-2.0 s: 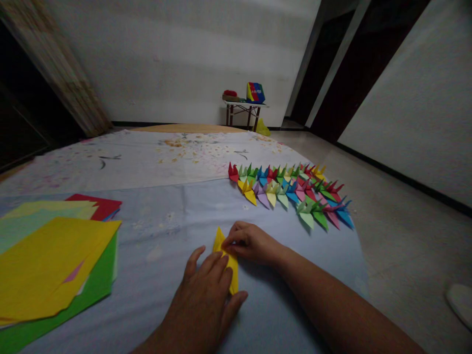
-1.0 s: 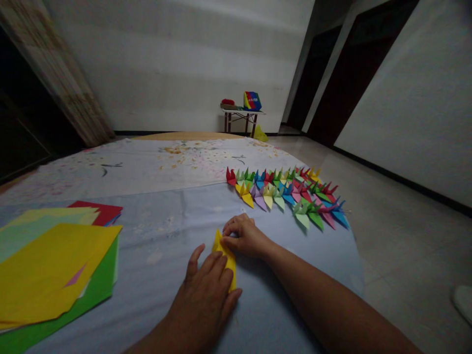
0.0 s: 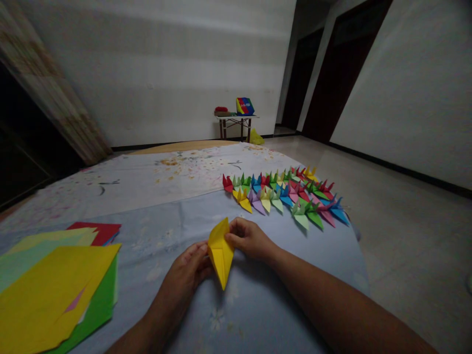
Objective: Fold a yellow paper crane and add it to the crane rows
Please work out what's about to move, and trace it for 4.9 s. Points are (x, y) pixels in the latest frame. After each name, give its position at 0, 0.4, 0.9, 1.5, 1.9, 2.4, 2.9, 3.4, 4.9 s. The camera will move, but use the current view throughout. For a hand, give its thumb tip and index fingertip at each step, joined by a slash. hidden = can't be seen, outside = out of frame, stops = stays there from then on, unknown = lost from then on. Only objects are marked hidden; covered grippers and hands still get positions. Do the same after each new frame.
left hand: (211, 245)/(220, 242) (217, 249)/(219, 245) (215, 248)/(217, 245) (218, 252)/(216, 256) (215, 253)/(213, 241) (217, 259)/(221, 256) (217, 268)/(223, 257) (216, 269)/(223, 257) (218, 275)/(224, 256)
right hand: (226, 238)/(230, 236) (225, 241)/(222, 233) (220, 248)/(223, 243) (222, 250)/(223, 251) (223, 250)/(226, 245) (225, 248)/(224, 246) (224, 256)/(221, 247) stops

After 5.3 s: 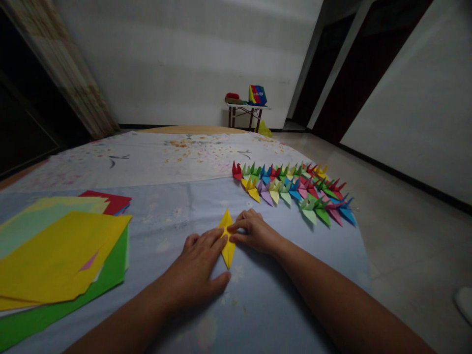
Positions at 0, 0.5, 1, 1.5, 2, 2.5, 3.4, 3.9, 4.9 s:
left hand: (223, 271)/(230, 239) (229, 258)/(231, 241) (230, 271)/(230, 241) (223, 255)/(229, 239) (224, 256)/(230, 240) (224, 256)/(229, 240) (228, 264)/(229, 240) stops
right hand: (230, 239)/(227, 231) (231, 239)/(227, 230) (231, 241)/(228, 231) (232, 246)/(226, 230) (231, 251)/(228, 231) (232, 265)/(228, 232) (232, 245)/(229, 226) (230, 244)/(226, 220) (231, 207)/(225, 202)

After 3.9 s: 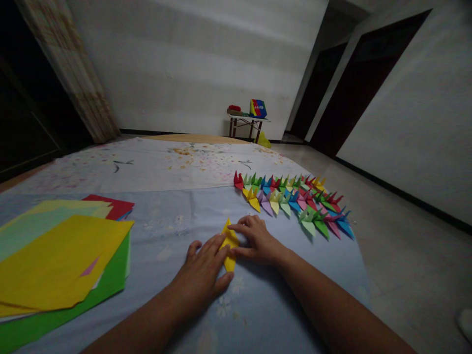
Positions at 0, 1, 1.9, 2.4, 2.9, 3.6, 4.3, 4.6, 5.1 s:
right hand: (232, 254)/(228, 228) (233, 216)/(227, 210) (225, 221)/(227, 221) (227, 219)/(227, 221) unknown

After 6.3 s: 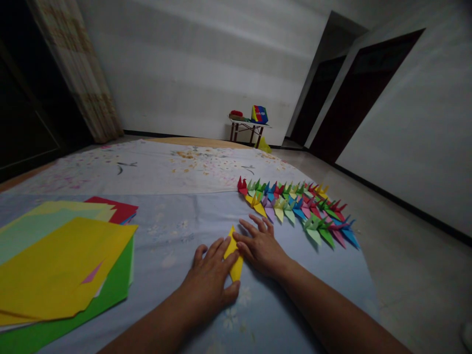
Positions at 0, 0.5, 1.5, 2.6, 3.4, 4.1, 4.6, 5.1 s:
left hand: (236, 285)/(241, 253) (235, 284)/(241, 252) (236, 283)/(237, 248) (235, 282)/(239, 249) (235, 282)/(239, 248) (246, 305)/(237, 262) (242, 314)/(236, 269) (246, 305)/(239, 278)
right hand: (240, 245)/(233, 234) (238, 243)/(233, 232) (241, 245)/(235, 233) (240, 246)/(235, 235) (239, 232)/(234, 225) unknown

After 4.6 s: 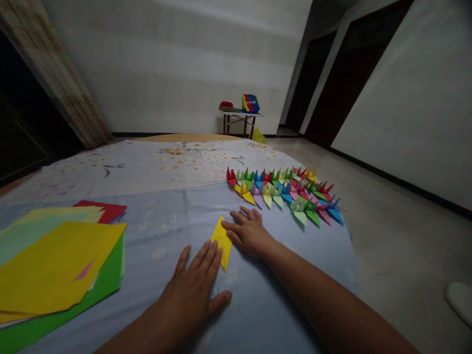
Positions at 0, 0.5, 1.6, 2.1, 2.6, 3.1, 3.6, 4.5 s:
left hand: (229, 293)/(225, 255) (231, 285)/(227, 263) (220, 254)/(223, 241) (220, 255)/(223, 239) (220, 255)/(222, 239) (228, 261)/(224, 239) (227, 261)/(224, 238) (218, 243)/(218, 245)

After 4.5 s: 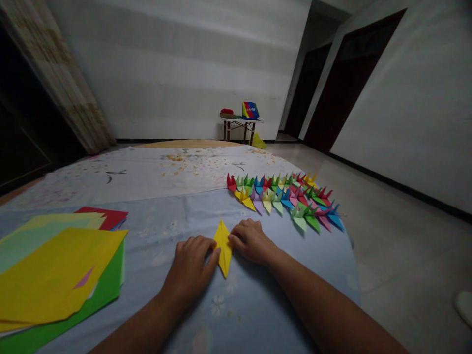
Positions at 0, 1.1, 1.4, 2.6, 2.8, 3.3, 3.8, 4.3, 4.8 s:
partly folded yellow origami paper: (223, 248) (215, 235) (214, 234) (215, 237) stops
left hand: (218, 250)/(218, 251) (214, 237)/(218, 229) (212, 236)/(212, 224) (207, 239)/(212, 226) (206, 239)/(213, 230) (205, 239)/(211, 230) (208, 237)/(212, 230) (207, 237)/(212, 230) (207, 232)/(216, 232)
right hand: (231, 237)/(232, 239) (226, 232)/(226, 226) (221, 238)/(219, 230) (228, 251)/(223, 237) (227, 251)/(223, 241) (225, 246)/(221, 242) (224, 241)/(222, 240) (227, 236)/(223, 235) (231, 231)/(227, 232)

